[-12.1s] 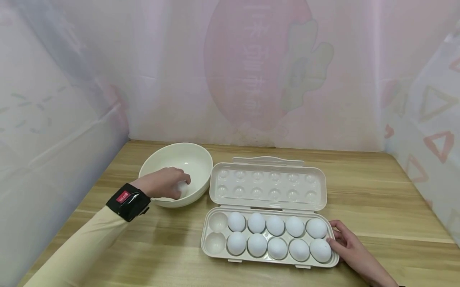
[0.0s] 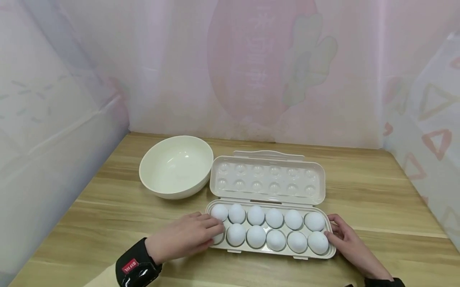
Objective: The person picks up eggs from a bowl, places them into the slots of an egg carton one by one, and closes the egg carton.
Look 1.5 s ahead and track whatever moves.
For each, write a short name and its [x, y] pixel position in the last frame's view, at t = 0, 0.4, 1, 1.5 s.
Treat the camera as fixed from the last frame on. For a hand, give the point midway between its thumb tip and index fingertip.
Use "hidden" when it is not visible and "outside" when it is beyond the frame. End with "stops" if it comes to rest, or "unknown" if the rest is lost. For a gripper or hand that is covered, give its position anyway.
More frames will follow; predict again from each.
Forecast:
left hand: [210, 236] [213, 237] [219, 219] [223, 174]

